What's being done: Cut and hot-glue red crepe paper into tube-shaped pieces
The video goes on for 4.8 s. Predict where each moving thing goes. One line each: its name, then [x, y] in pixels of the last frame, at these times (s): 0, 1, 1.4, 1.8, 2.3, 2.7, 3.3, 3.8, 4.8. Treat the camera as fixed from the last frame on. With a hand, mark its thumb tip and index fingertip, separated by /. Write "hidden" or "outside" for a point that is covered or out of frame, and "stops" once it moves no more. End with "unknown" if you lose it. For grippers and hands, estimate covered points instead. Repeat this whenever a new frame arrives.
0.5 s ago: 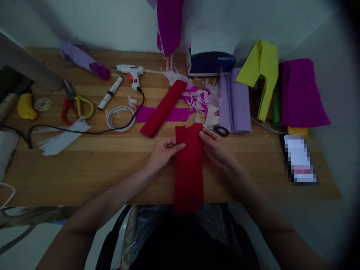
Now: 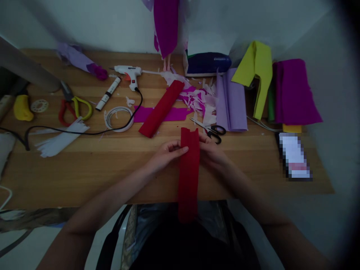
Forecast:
red crepe paper sheet: [189, 174] [184, 174] [186, 174] [189, 171] [188, 169] [187, 174] [182, 180] [181, 177] [181, 176]
left hand: [192, 149]/[190, 148] [189, 146]/[186, 148] [191, 148]/[188, 149] [201, 170]/[194, 162] [198, 165]/[194, 162] [193, 145]/[189, 147] [188, 143]/[184, 146] [184, 140]/[179, 144] [182, 139]/[175, 142]
right hand: [192, 143]/[188, 136] [191, 138]/[189, 136] [191, 137]/[191, 135] [194, 135]/[196, 136] [187, 141]/[186, 142] [182, 146]/[184, 149] [179, 147]/[178, 146] [183, 142]/[181, 143] [186, 141]/[183, 139]

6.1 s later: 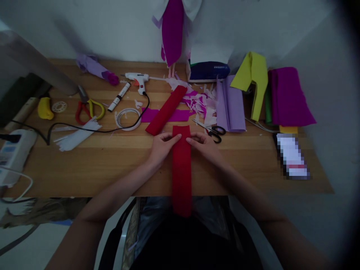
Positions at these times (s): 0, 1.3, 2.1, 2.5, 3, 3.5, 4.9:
red crepe paper sheet: [182, 170] [181, 170] [153, 169] [152, 167] [165, 171] [161, 160] [163, 158]
black-handled scissors: [209, 130] [209, 130] [214, 132] [206, 140] [205, 135] [205, 141] [206, 196]
left hand: [183, 136]/[181, 137] [192, 145]/[190, 146] [176, 158]/[177, 156] [174, 155]/[175, 154] [186, 160]/[189, 150] [176, 145]/[171, 142] [184, 171]/[190, 161]
right hand: [186, 139]/[186, 138] [188, 138]/[193, 142] [220, 137]/[225, 136] [216, 154]/[209, 159] [193, 153]/[194, 141] [192, 152]/[200, 151] [203, 196]/[204, 217]

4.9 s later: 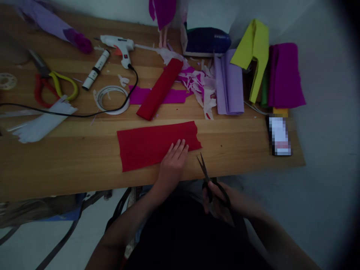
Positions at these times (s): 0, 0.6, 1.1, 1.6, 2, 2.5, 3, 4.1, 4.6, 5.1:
red crepe paper sheet: [159, 145] [159, 146] [160, 146] [160, 146] [159, 146] [159, 147] [158, 150] [159, 152] stops
black-handled scissors: [207, 179] [205, 171] [204, 170] [205, 170] [204, 170] [203, 172] [202, 166] [204, 165] [204, 167] [206, 163]
left hand: [182, 157]/[188, 146] [182, 161]/[190, 153] [183, 162]/[191, 154] [182, 163]/[191, 154] [181, 163]/[190, 154] [182, 161]/[190, 152] [184, 163]/[192, 152] [187, 164]/[193, 155] [186, 165]/[194, 156] [188, 167]/[196, 159]
right hand: [205, 180]/[204, 198] [203, 171]/[203, 189] [202, 169]/[200, 187] [202, 169]/[202, 185] [200, 172]/[204, 185] [200, 173]/[204, 187] [199, 168]/[202, 182] [201, 167]/[205, 180] [199, 168]/[205, 181] [201, 163]/[206, 176]

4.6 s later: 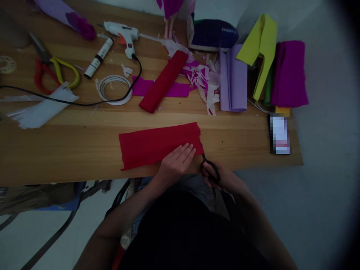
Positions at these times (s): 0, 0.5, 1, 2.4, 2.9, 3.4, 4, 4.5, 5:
red crepe paper sheet: [161, 145] [163, 145] [163, 146] [165, 148] [165, 148] [163, 148] [155, 153] [176, 166] [165, 131]
black-handled scissors: [205, 160] [207, 156] [207, 157] [209, 150] [207, 150] [210, 145] [220, 136] [228, 147] [206, 145]
thin red crepe paper scrap: hidden hidden hidden hidden hidden hidden [207, 145] [225, 134] [225, 134]
left hand: [187, 158]/[195, 150] [189, 160]/[197, 153] [190, 161]/[198, 154] [193, 168]/[201, 160] [194, 167]/[200, 159] [190, 163]/[197, 155] [170, 174]/[184, 173] [175, 190]/[187, 200] [139, 158]/[152, 158]
right hand: [200, 162]/[205, 174] [202, 157]/[205, 170] [202, 158]/[206, 170] [204, 150]/[206, 169] [202, 150]/[206, 171] [206, 146]/[205, 164] [210, 141]/[207, 147] [222, 150]/[212, 157] [200, 151]/[200, 158]

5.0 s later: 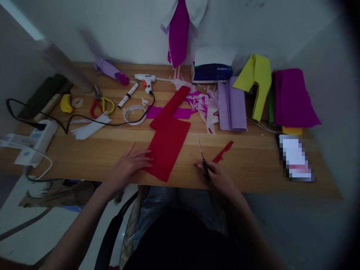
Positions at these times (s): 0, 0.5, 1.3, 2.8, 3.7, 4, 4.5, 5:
red crepe paper sheet: [167, 146] [168, 150] [165, 151] [166, 155] [165, 156] [165, 156] [164, 160] [164, 161]
black-handled scissors: [204, 160] [218, 168] [209, 189] [206, 188] [206, 189] [207, 189] [206, 187] [207, 186]
left hand: [143, 167]/[154, 168] [179, 170]/[172, 151] [183, 172]/[183, 156] [189, 171]/[195, 166] [190, 171]/[194, 166] [190, 171]/[194, 167] stops
right hand: [197, 166]/[198, 174] [214, 173]/[211, 185] [210, 192]/[208, 209] [204, 189]/[204, 208] [201, 190]/[207, 208] [201, 190]/[208, 208] [203, 189]/[209, 204] [201, 188]/[209, 203]

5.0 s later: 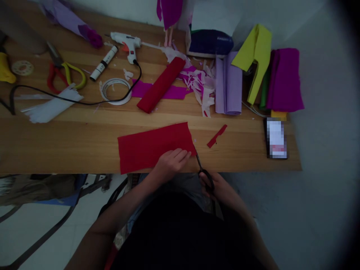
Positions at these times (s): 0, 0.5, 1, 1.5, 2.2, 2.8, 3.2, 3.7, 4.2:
red crepe paper sheet: [156, 147] [166, 146] [182, 156] [194, 144] [177, 145] [175, 136] [173, 128] stops
black-handled scissors: [201, 170] [221, 154] [205, 155] [227, 160] [216, 139] [202, 185] [192, 186] [192, 179] [193, 179]
left hand: [185, 159]/[189, 154] [174, 176]/[181, 175] [190, 178]/[197, 164] [175, 125]/[165, 115] [177, 141]/[181, 128] [180, 178]/[192, 160] [178, 163]/[187, 153] stops
right hand: [197, 173]/[203, 185] [217, 157]/[207, 166] [201, 163]/[204, 168] [211, 164]/[207, 161] [216, 147]/[218, 147] [205, 198]/[191, 193] [191, 195]/[183, 198] [188, 184]/[187, 195] [189, 184]/[191, 197]

